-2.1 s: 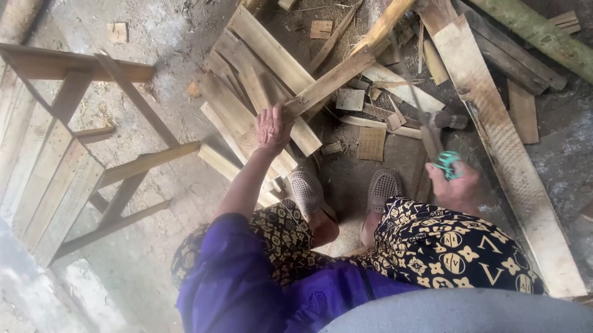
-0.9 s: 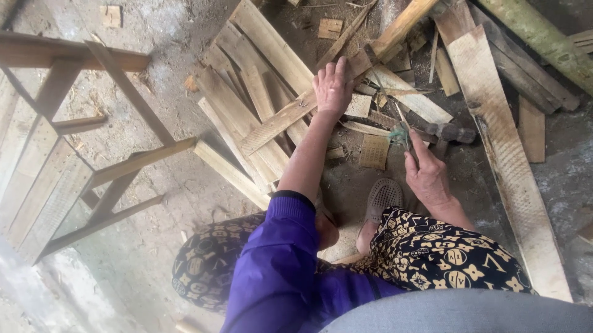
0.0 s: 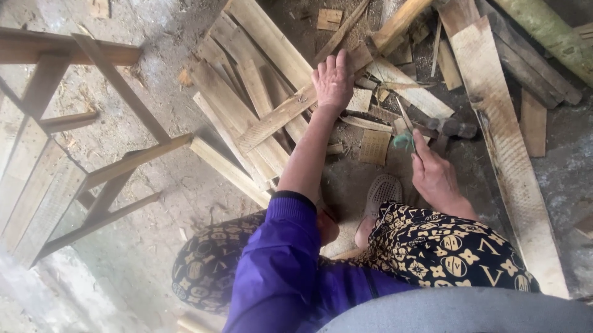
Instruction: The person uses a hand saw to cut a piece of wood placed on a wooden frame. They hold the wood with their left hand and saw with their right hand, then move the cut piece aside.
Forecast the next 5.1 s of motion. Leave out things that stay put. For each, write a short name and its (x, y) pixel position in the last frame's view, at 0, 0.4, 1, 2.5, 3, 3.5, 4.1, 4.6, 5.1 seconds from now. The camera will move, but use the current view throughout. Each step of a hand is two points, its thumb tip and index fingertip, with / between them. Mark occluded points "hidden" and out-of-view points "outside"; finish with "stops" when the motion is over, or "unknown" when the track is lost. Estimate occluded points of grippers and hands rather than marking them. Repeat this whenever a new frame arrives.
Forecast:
hand saw with green string on its handle: (394, 104) (391, 99) (388, 94) (376, 71) (375, 68) (375, 66) (379, 76) (374, 69) (372, 65)
right hand: (414, 159)/(418, 129) (413, 154)/(414, 127) (409, 148)/(413, 121) (397, 123)/(398, 95) (392, 119)/(396, 93) (390, 114)/(392, 89) (396, 124)/(397, 97) (393, 115)/(392, 88) (391, 113)/(391, 86)

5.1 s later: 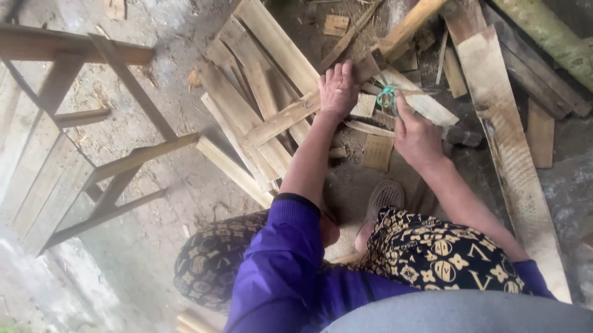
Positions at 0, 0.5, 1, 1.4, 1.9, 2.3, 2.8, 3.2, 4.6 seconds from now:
hand saw with green string on its handle: (379, 70) (376, 69) (378, 64) (400, 111) (404, 120) (396, 107) (402, 121) (379, 69) (409, 130)
right hand: (397, 119)/(397, 92) (394, 116)/(392, 88) (391, 113)/(393, 85) (419, 165)/(417, 138) (422, 173)/(423, 144) (413, 161)/(413, 135) (414, 170)/(418, 141) (393, 117)/(396, 86) (429, 188)/(430, 161)

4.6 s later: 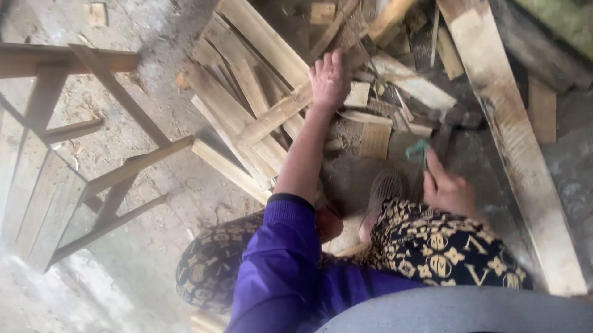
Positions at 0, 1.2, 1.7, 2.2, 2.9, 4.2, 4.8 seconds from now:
hand saw with green string on its handle: (403, 116) (390, 94) (403, 111) (404, 116) (392, 90) (369, 52) (363, 44)
right hand: (426, 175)/(426, 147) (413, 151)/(411, 117) (427, 172)/(424, 143) (424, 182)/(426, 151) (415, 152)/(417, 116) (389, 106)/(386, 70) (384, 101)/(386, 66)

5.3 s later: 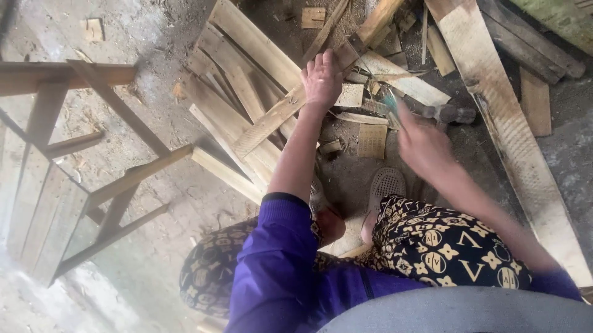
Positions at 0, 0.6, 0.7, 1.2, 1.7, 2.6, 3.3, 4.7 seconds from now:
hand saw with green string on its handle: (374, 76) (370, 70) (349, 44) (371, 74) (404, 111) (399, 92) (403, 114) (367, 62)
narrow wooden slat with a dark end: (296, 98) (295, 98) (295, 99) (296, 98) (296, 99) (287, 109) (296, 101) (297, 100)
left hand: (338, 75)/(330, 50) (338, 73)/(331, 48) (342, 71)/(333, 50) (337, 74)/(331, 50) (342, 74)/(331, 50) (322, 67)/(316, 44) (338, 76)/(333, 50) (338, 75)/(330, 51)
right hand: (399, 130)/(396, 93) (397, 122)/(392, 91) (372, 98)/(372, 58) (399, 129)/(395, 92) (437, 171)/(430, 144) (442, 146)/(433, 112) (431, 175)/(431, 148) (393, 113)/(390, 80)

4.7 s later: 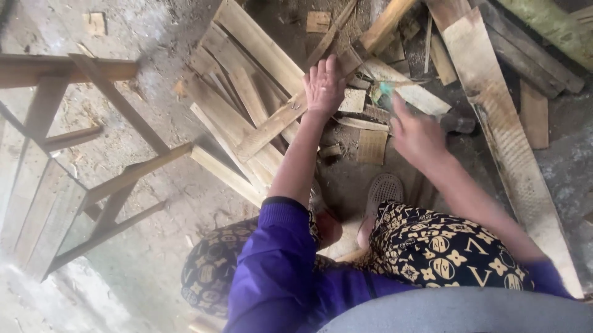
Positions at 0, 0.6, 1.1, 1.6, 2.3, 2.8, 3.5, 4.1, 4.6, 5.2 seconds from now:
hand saw with green string on its handle: (371, 68) (366, 63) (383, 90) (404, 119) (372, 81) (398, 108) (361, 63) (357, 60) (373, 76) (399, 98)
left hand: (341, 79)/(334, 56) (343, 81)/(338, 60) (348, 78)/(336, 56) (345, 82)/(335, 59) (341, 75)/(335, 58) (341, 75)/(333, 56) (340, 81)/(333, 55) (342, 82)/(336, 57) (343, 78)/(336, 55) (330, 71)/(319, 49)
right hand: (394, 120)/(392, 87) (387, 116)/(388, 80) (407, 139)/(401, 109) (431, 174)/(428, 143) (398, 129)/(395, 96) (421, 160)/(410, 126) (389, 112)/(382, 79) (379, 108)/(379, 77) (396, 121)/(394, 92) (433, 149)/(427, 117)

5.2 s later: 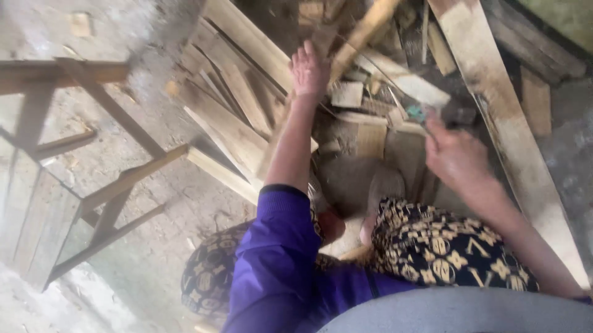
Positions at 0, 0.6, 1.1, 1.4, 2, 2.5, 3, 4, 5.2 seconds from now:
hand saw with green string on its handle: (394, 89) (391, 120) (397, 113) (388, 123) (343, 138) (338, 127) (282, 136) outside (339, 11)
narrow wooden slat with a dark end: (293, 104) (286, 101) (280, 104) (278, 115) (246, 107) (236, 124) (219, 156) (225, 154) (228, 154)
left hand: (322, 63)/(310, 41) (325, 75)/(319, 53) (305, 115)/(303, 67) (285, 122)/(276, 91) (264, 117)/(251, 94) (272, 107)/(244, 76) (231, 144)/(205, 128) (204, 149)/(203, 145) (214, 147)/(219, 143)
right hand: (431, 140)/(424, 107) (426, 179)/(428, 155) (443, 177)/(440, 140) (443, 182)/(436, 141) (381, 193)/(380, 162) (375, 182)/(376, 163) (333, 161)/(315, 146) (367, 26)/(373, 28) (345, 28)/(352, 28)

